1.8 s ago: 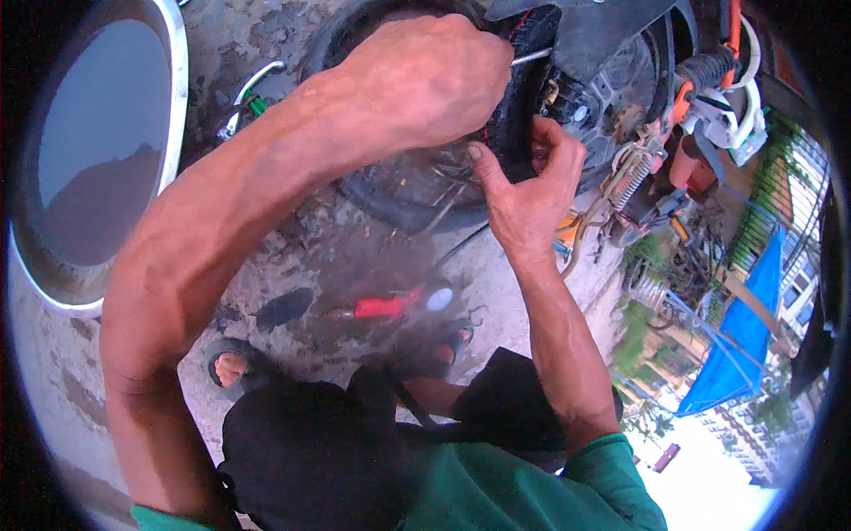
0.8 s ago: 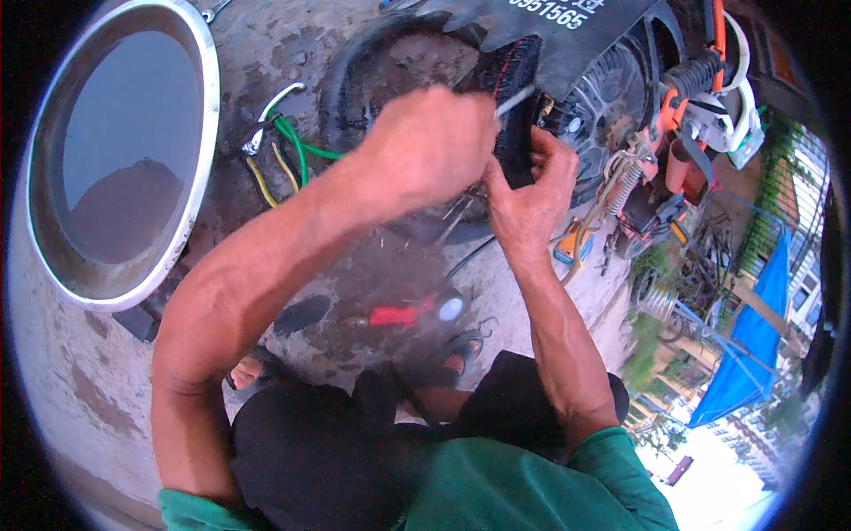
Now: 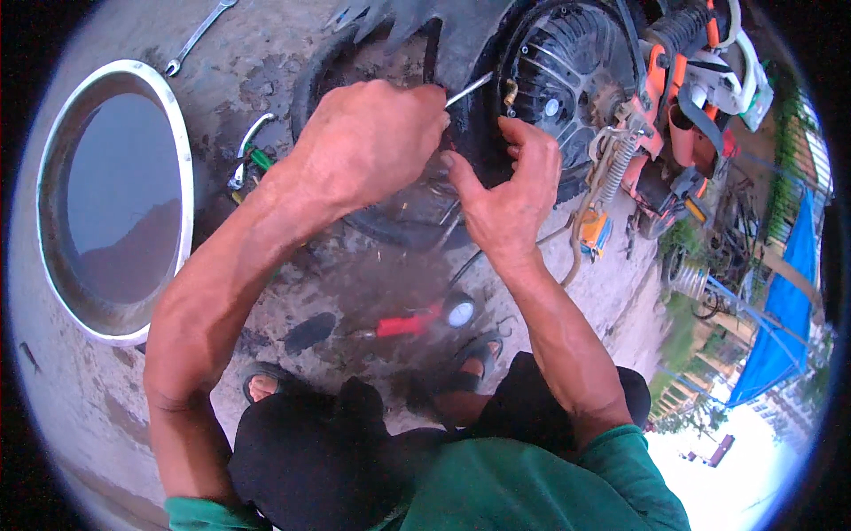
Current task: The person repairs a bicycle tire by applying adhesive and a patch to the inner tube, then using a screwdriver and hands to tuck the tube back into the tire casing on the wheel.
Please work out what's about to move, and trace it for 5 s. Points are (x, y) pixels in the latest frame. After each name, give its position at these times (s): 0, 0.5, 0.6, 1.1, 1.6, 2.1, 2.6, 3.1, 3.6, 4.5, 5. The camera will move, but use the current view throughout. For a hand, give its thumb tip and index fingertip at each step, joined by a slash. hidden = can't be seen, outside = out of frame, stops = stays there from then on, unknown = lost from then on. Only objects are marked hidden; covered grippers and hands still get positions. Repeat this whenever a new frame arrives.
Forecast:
yellow and black screwdriver: (441, 106) (441, 148) (429, 152) (435, 212) (573, 193) (575, 82) (475, 56) (513, 53) (547, 53) (549, 52) (586, 65)
scooter wheel with black tire: (552, 96) (547, 95) (548, 91) (551, 98) (551, 98) (550, 107) (543, 103) (545, 107) (544, 113) (540, 103) (546, 107)
left hand: (436, 122)/(414, 118) (431, 162)/(411, 158) (432, 172)/(411, 170) (446, 172)/(445, 186) (480, 116)/(443, 100) (492, 99)/(448, 41) (492, 94)/(440, 43) (507, 88)/(500, 29) (495, 94)/(462, 26) (494, 92)/(461, 33) (490, 87)/(450, 29)
right hand: (453, 161)/(503, 124) (460, 169)/(506, 131) (460, 165)/(507, 128) (456, 230)/(492, 167) (566, 224)/(570, 160) (622, 114)/(592, 78) (530, 68)/(537, 69) (579, 60)/(593, 63) (595, 74)/(623, 86) (593, 73)/(608, 66) (604, 86)/(602, 59)

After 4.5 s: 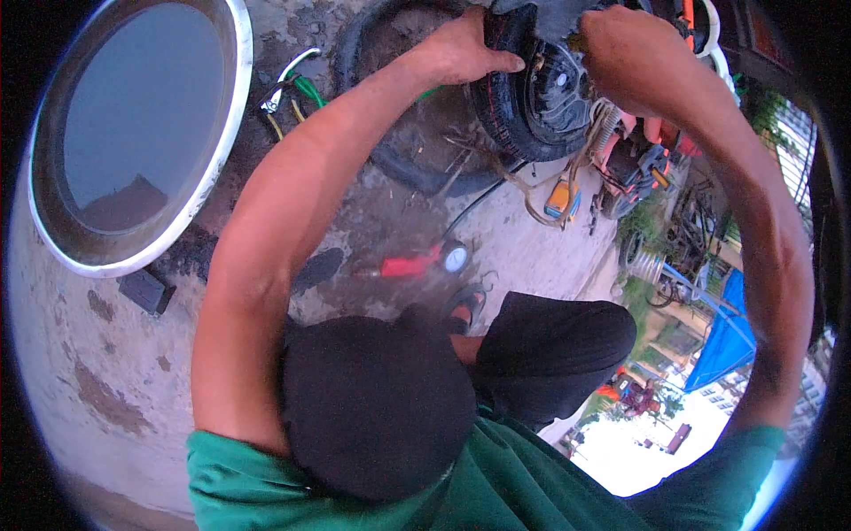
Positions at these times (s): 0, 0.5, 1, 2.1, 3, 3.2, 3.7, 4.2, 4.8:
yellow and black screwdriver: (578, 42) (598, 55) hidden (641, 69) (641, 78) (644, 77) (647, 79) (623, 118) (528, 160)
left hand: (525, 64)/(499, 17) (521, 59)/(491, 12) (530, 65)/(513, 10) (527, 62)/(487, 17) (460, 13)/(463, 28) (469, 24)/(453, 26) (527, 98)/(489, 53) (512, 80)/(475, 33) (512, 98)/(480, 55)
right hand: (607, 60)/(615, 58) (609, 70)/(609, 54) (608, 55)/(613, 54) (642, 87)/(649, 62) (622, 83)/(634, 72) (627, 80)/(638, 71) (629, 80)/(634, 72) (613, 135)/(621, 106) (520, 178)/(535, 148)

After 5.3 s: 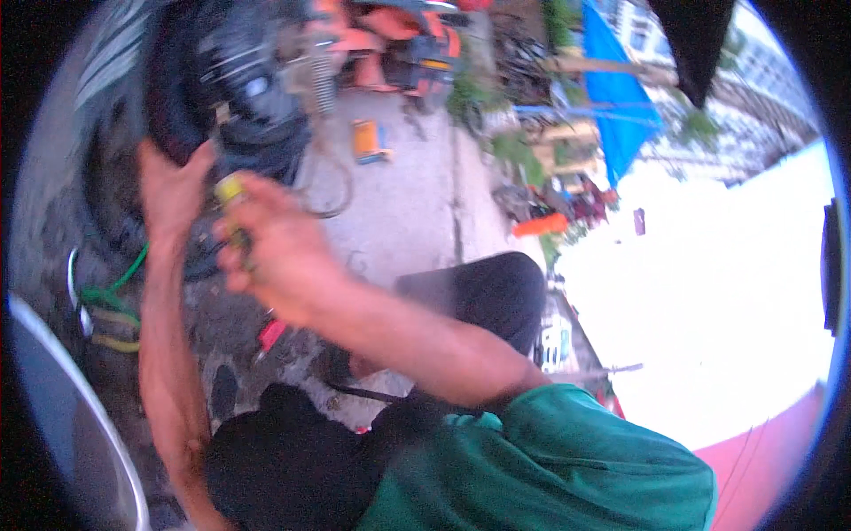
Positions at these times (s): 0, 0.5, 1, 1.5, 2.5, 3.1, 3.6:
yellow and black screwdriver: (230, 191) (241, 183) (264, 144) (259, 69) (267, 86) (261, 75) (263, 77)
scooter wheel with black tire: (233, 80) (242, 81) (274, 78) (274, 92) (268, 93) (267, 83) (274, 74)
left hand: (208, 144)/(172, 123) (200, 157)/(153, 133) (235, 134)/(188, 109) (213, 100)/(180, 91) (202, 110)/(169, 99) (211, 109)/(176, 87) (218, 112)/(188, 86)
right hand: (237, 210)/(236, 185) (238, 209)/(234, 204) (284, 189)/(305, 157) (298, 76)/(323, 62) (290, 98)/(301, 73) (293, 79)/(294, 60) (307, 77)/(294, 67)

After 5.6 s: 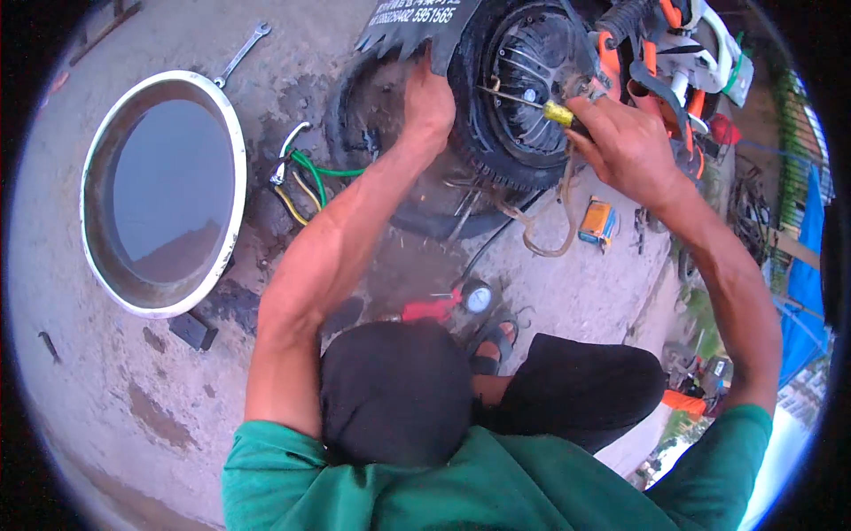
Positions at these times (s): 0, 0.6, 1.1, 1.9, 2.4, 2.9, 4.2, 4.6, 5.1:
yellow and black screwdriver: (557, 114) (747, 103) (644, 61) (648, 54) (667, 59) (658, 63) (479, 333) (479, 333) hidden
green hose: (315, 170) (315, 170) (315, 170) (315, 170) (315, 170) (315, 170) (343, 184) (509, 207) (460, 209)
scooter wheel with black tire: (529, 90) (519, 89) (527, 87) (527, 87) (520, 92) (524, 90) (549, 96) (549, 96) (550, 88)
left hand: (428, 44)/(439, 50) (430, 54)/(430, 50) (415, 50)/(426, 61) (389, 54)/(414, 65) (467, 100)/(452, 82) (487, 98)/(443, 75) (331, 268)/(324, 254) (411, 190)/(419, 183) (473, 90)/(491, 88)
right hand: (575, 134)/(580, 110) (751, 147)/(748, 119) (644, 87)/(651, 64) (643, 72)/(651, 52) (663, 77)/(669, 61) (656, 77)/(663, 61) (373, 306)/(359, 249) (428, 222)/(414, 195) (497, 147)/(500, 142)

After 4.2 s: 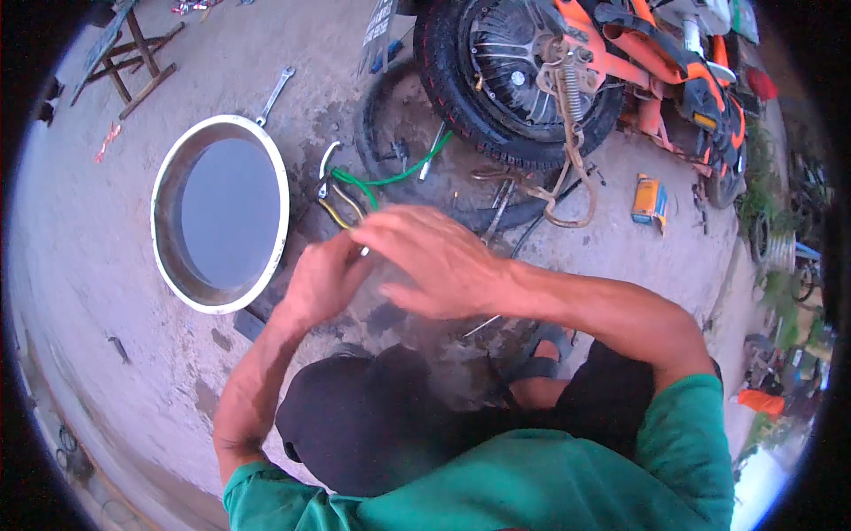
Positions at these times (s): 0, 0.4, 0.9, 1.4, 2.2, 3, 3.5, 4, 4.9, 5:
green hose: (366, 187) (502, 180) (462, 195) (468, 192) (462, 184) (462, 191) (472, 177) (470, 179) (466, 188) (462, 191)
left hand: (364, 261)/(358, 250) (403, 176)/(412, 170) (461, 83)/(477, 77) (485, 114)/(495, 105) (482, 115)/(498, 111) (482, 114)/(496, 107) (483, 121)/(495, 115) (486, 121)/(501, 115) stops
right hand: (390, 287)/(368, 233) (427, 203)/(415, 183) (496, 130)/(500, 125) (509, 136)/(517, 130) (497, 142)/(506, 139) (497, 143)/(510, 139) (501, 142)/(511, 138) stops

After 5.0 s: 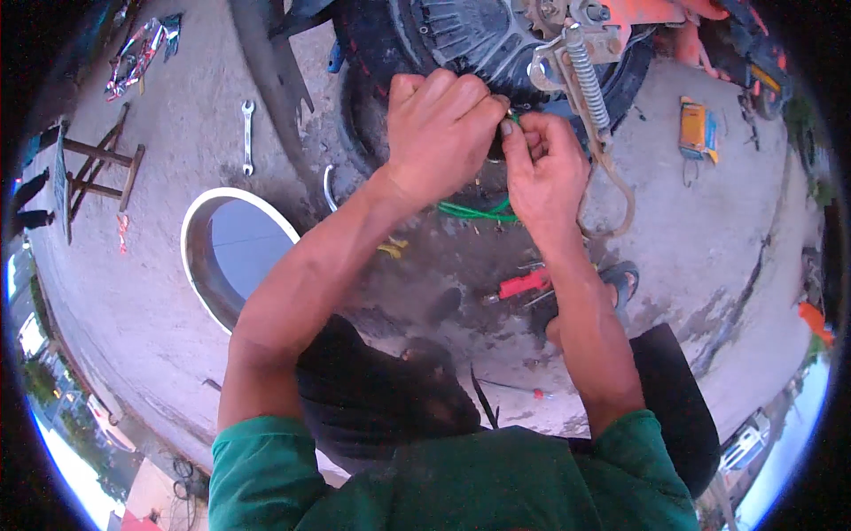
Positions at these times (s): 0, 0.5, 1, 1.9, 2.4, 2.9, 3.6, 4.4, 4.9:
green hose: (479, 212) (528, 218) (523, 200) (509, 221) (515, 221) (533, 231) (515, 201) (472, 235) (476, 228)
scooter wheel with black tire: (492, 40) (518, 30) (504, 19) stops
thin dark rod: hidden hidden hidden (386, 342) hidden hidden (451, 349) hidden hidden
left hand: (491, 120)/(501, 109) (490, 124)/(508, 114) (424, 230)/(428, 196) (400, 274)/(411, 242) (343, 222)/(336, 199) (420, 170)/(420, 156) (491, 129)/(513, 116) (493, 120)/(508, 104) (493, 123)/(504, 104)
right hand: (507, 130)/(522, 127) (458, 213)/(462, 194) (431, 224)/(431, 208) (409, 271)/(411, 249) (407, 237)/(423, 222) (439, 254)/(444, 237) (491, 300)/(466, 256) (523, 130)/(532, 119) (521, 122)/(529, 114)

